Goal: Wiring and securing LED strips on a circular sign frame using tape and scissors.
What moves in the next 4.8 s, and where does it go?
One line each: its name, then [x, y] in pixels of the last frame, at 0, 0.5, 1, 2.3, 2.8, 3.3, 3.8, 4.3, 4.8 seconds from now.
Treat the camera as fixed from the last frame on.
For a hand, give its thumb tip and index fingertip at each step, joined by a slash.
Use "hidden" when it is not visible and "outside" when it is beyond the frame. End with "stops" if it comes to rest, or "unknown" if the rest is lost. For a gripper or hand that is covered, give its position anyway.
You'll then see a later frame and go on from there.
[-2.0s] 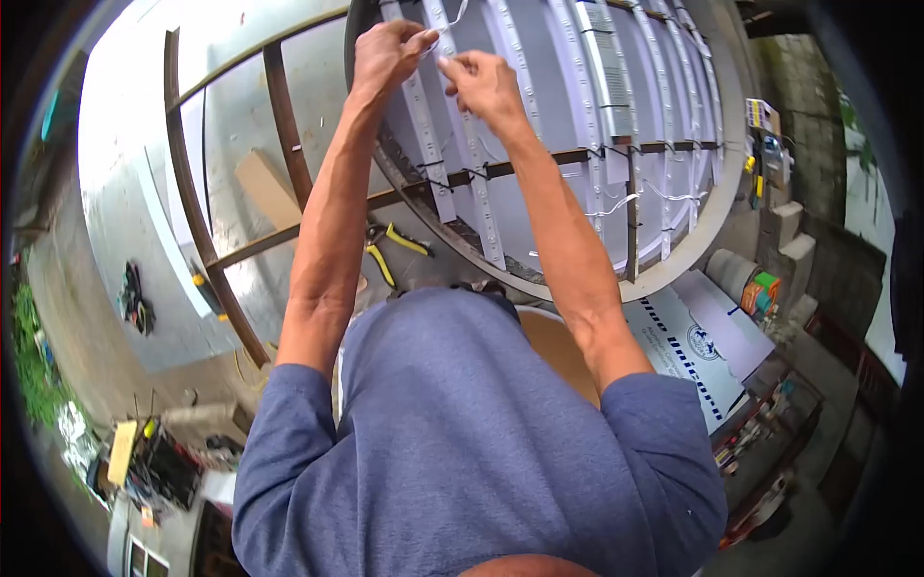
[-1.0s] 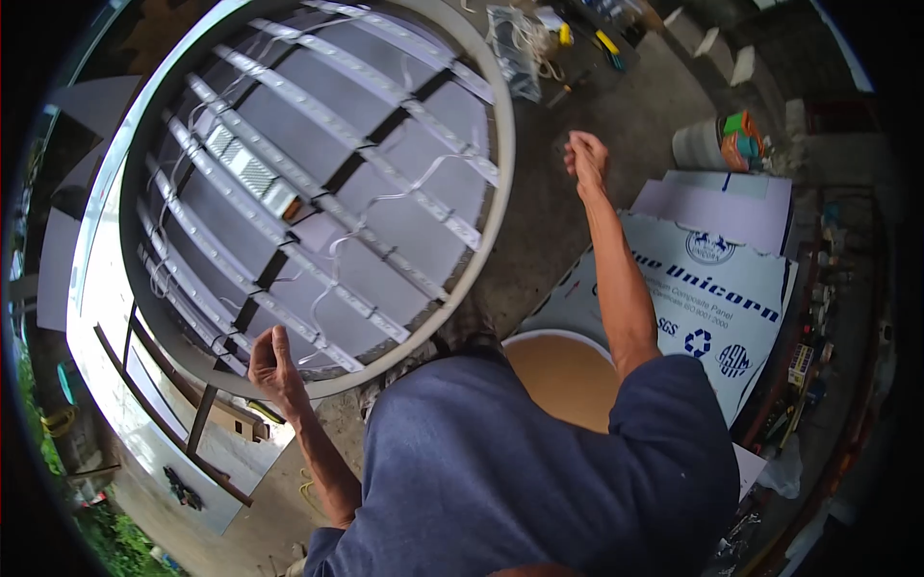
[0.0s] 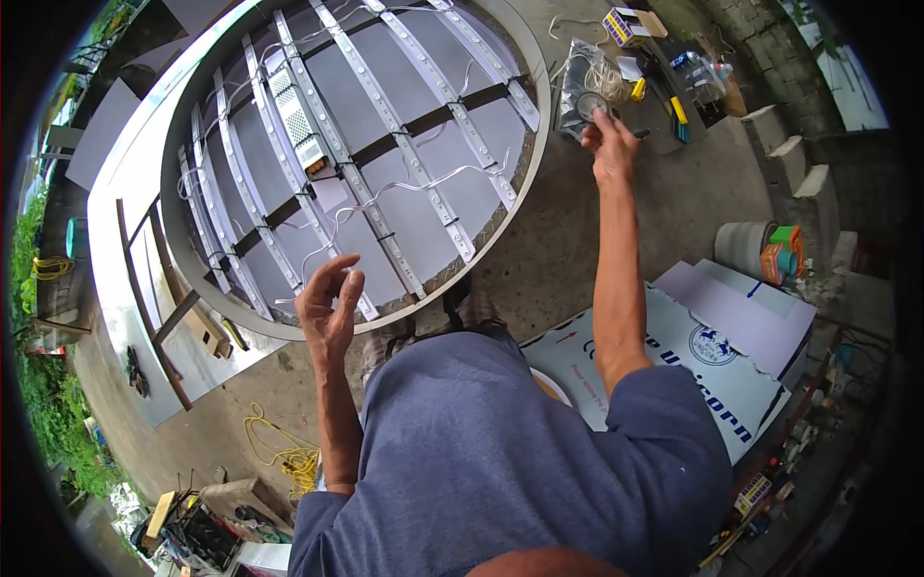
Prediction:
black electrical tape roll: [592, 107] [293, 233] [173, 309] [184, 305] [185, 312] [184, 314] [182, 315] stops
left hand: [359, 275]/[353, 261] [256, 289]/[256, 237] [174, 320]/[173, 293] [186, 320]/[191, 288] [177, 309]/[188, 291] [173, 307]/[185, 296] [173, 309]/[182, 297] [168, 311]/[175, 299] [165, 312]/[172, 300]
right hand: [592, 113]/[589, 116] [301, 235]/[298, 210] [181, 322]/[169, 297] [179, 297]/[174, 287] [184, 312]/[182, 297] [191, 321]/[187, 303] [188, 323]/[182, 309] [184, 318]/[180, 316] [183, 318]/[177, 309]

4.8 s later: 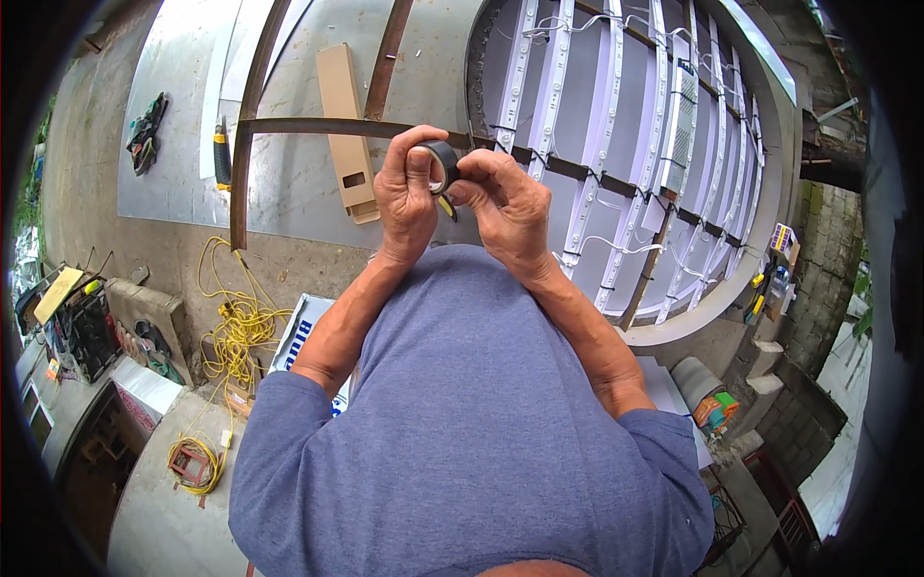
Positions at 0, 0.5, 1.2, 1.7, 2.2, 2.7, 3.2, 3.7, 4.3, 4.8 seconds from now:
black electrical tape roll: [439, 166] [439, 164] [436, 171] [422, 197] [420, 194] [420, 171] [417, 169] [432, 155] [454, 181] [458, 197]
left hand: [423, 146]/[441, 136] [425, 145]/[439, 134] [419, 150]/[434, 139] [405, 178]/[423, 164] [411, 172]/[424, 162] [406, 148]/[424, 145] [406, 145]/[423, 144] [410, 138]/[432, 131] [447, 213]/[459, 205] [463, 209]/[461, 208]
right hand: [456, 186]/[462, 167] [456, 185]/[460, 167] [451, 197]/[453, 174] [447, 202]/[445, 187] [452, 196]/[454, 196] [448, 181]/[449, 171] [442, 176]/[446, 169] [460, 166]/[463, 158] [480, 169]/[488, 167] [495, 199]/[501, 197]

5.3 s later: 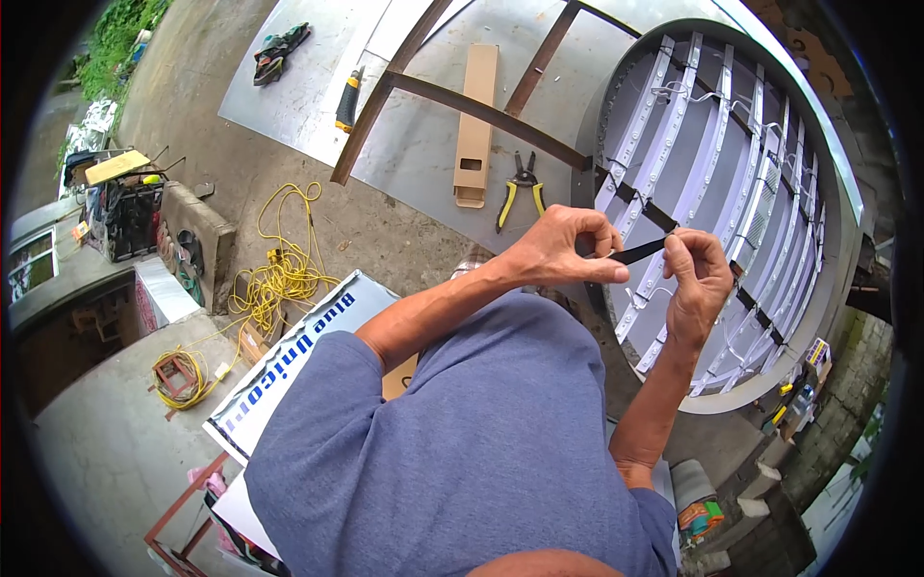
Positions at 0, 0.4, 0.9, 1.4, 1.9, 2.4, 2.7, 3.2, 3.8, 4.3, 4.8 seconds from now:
black electrical tape roll: [595, 255] [610, 305] [595, 352] [635, 383] [687, 433] [691, 428] [688, 410] [665, 389] [556, 384] [563, 384] [581, 390]
cream-handled scissors: hidden hidden [780, 378] [780, 378] [780, 378] [772, 364] [766, 385] [769, 429] [619, 391] [621, 373] [627, 367]
left hand: [621, 277]/[601, 261] [620, 321]/[620, 300] [616, 369]/[648, 306] [649, 409]/[684, 359] [699, 447]/[712, 406] [710, 435]/[719, 384] [711, 419]/[717, 355] [685, 403]/[715, 318] [575, 403]/[627, 291] [584, 400]/[622, 288] [601, 405]/[636, 293]
right hand: [672, 241]/[676, 242] [668, 274]/[668, 271] [652, 304]/[652, 303] [695, 350]/[689, 341] [768, 384]/[767, 383] [759, 369]/[760, 371] [766, 386]/[764, 392] [754, 442]/[757, 425] [629, 432]/[619, 402] [632, 407]/[622, 387] [640, 405]/[632, 388]

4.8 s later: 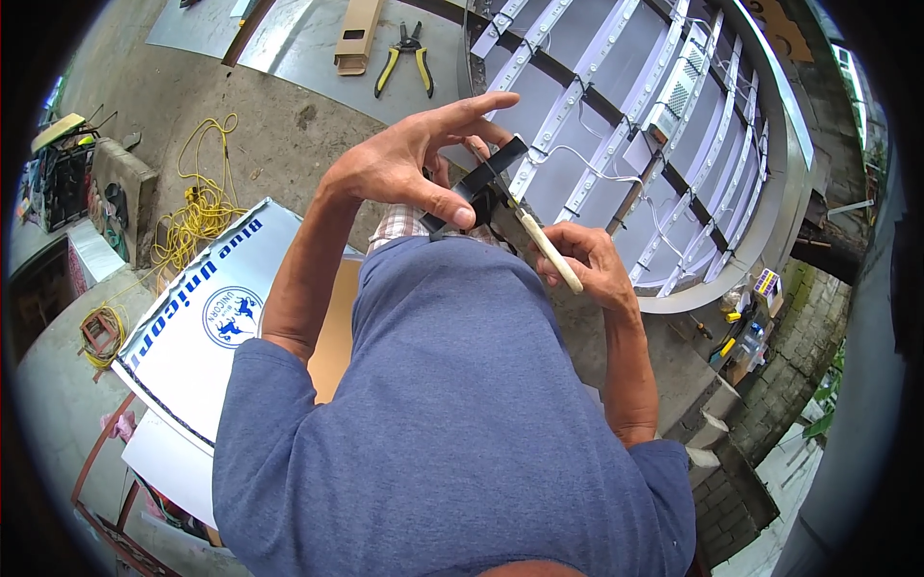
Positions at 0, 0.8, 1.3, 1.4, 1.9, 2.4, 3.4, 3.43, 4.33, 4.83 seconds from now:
black electrical tape roll: [445, 215] [334, 54] [356, 35] stops
cream-handled scissors: [523, 219] [423, 116] [429, 72] [415, 45] [428, 69] stops
short piece of black tape: hidden [322, 5] outside outside outside outside outside stops
left hand: [470, 228]/[508, 96] [366, 58]/outside [379, 52]/outside [380, 36]/outside outside outside outside stops
right hand: [544, 266]/[534, 249] [426, 137]/[440, 139] [434, 101]/[439, 86] [411, 74]/[420, 55] outside outside outside outside outside outside

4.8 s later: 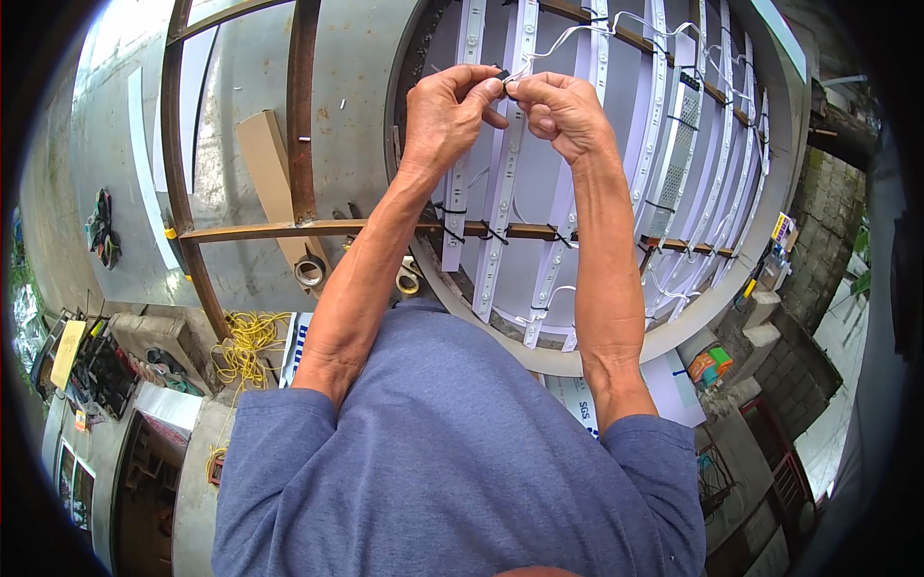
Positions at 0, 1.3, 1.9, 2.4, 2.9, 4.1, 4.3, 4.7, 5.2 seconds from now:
short piece of black tape: [505, 84] [526, 96] [524, 91] [508, 81] [513, 79] [501, 52] [504, 56] [499, 60] [491, 64]
white LED strip wire: [520, 68] [535, 61] [533, 61] [523, 62] [510, 70] [506, 75] [499, 75] stops
left hand: [502, 82]/[499, 77] [492, 95]/[514, 80] [518, 84]/[512, 90] [498, 72]/[494, 79] [497, 77]/[493, 54] [498, 58]/[490, 65] [493, 54]/[486, 65] [492, 68]/[484, 67] [483, 64]/[478, 62]
right hand: [513, 88]/[518, 91] [529, 74]/[526, 90] [526, 74]/[526, 86] [535, 64]/[529, 52] [516, 83]/[509, 67] [505, 62]/[511, 54] [503, 68]/[510, 56] [508, 66]/[509, 57] [499, 64]/[502, 59]

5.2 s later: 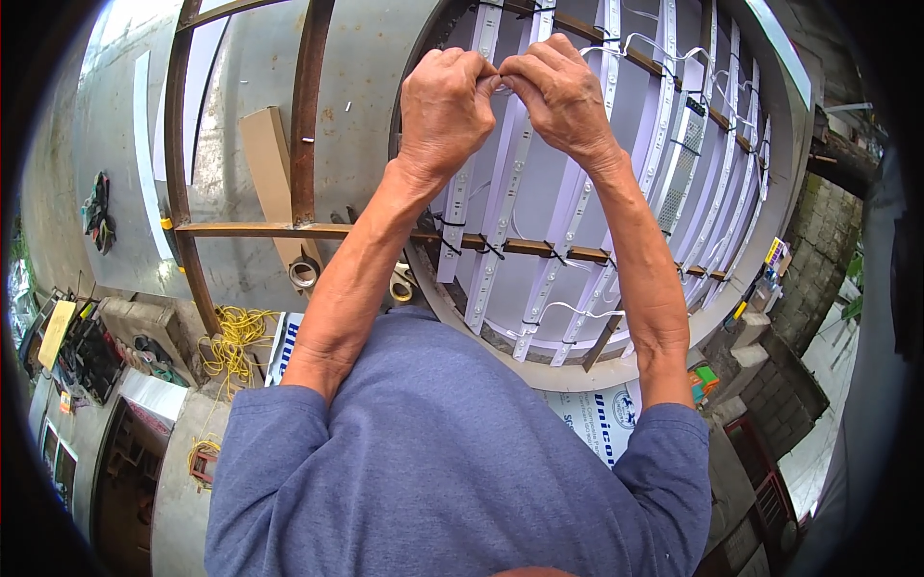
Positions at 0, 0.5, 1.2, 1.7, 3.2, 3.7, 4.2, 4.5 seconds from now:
white LED strip wire: [501, 88] [501, 71] [513, 84] [494, 88] [507, 84] [503, 85] [525, 87] [520, 89]
right hand: [507, 79]/[510, 74] [512, 75]/[520, 72] [518, 91]/[513, 73] [511, 86]/[511, 71] [521, 86]/[522, 77] [513, 80]/[519, 75] [519, 93]/[520, 70] [515, 93]/[518, 76]

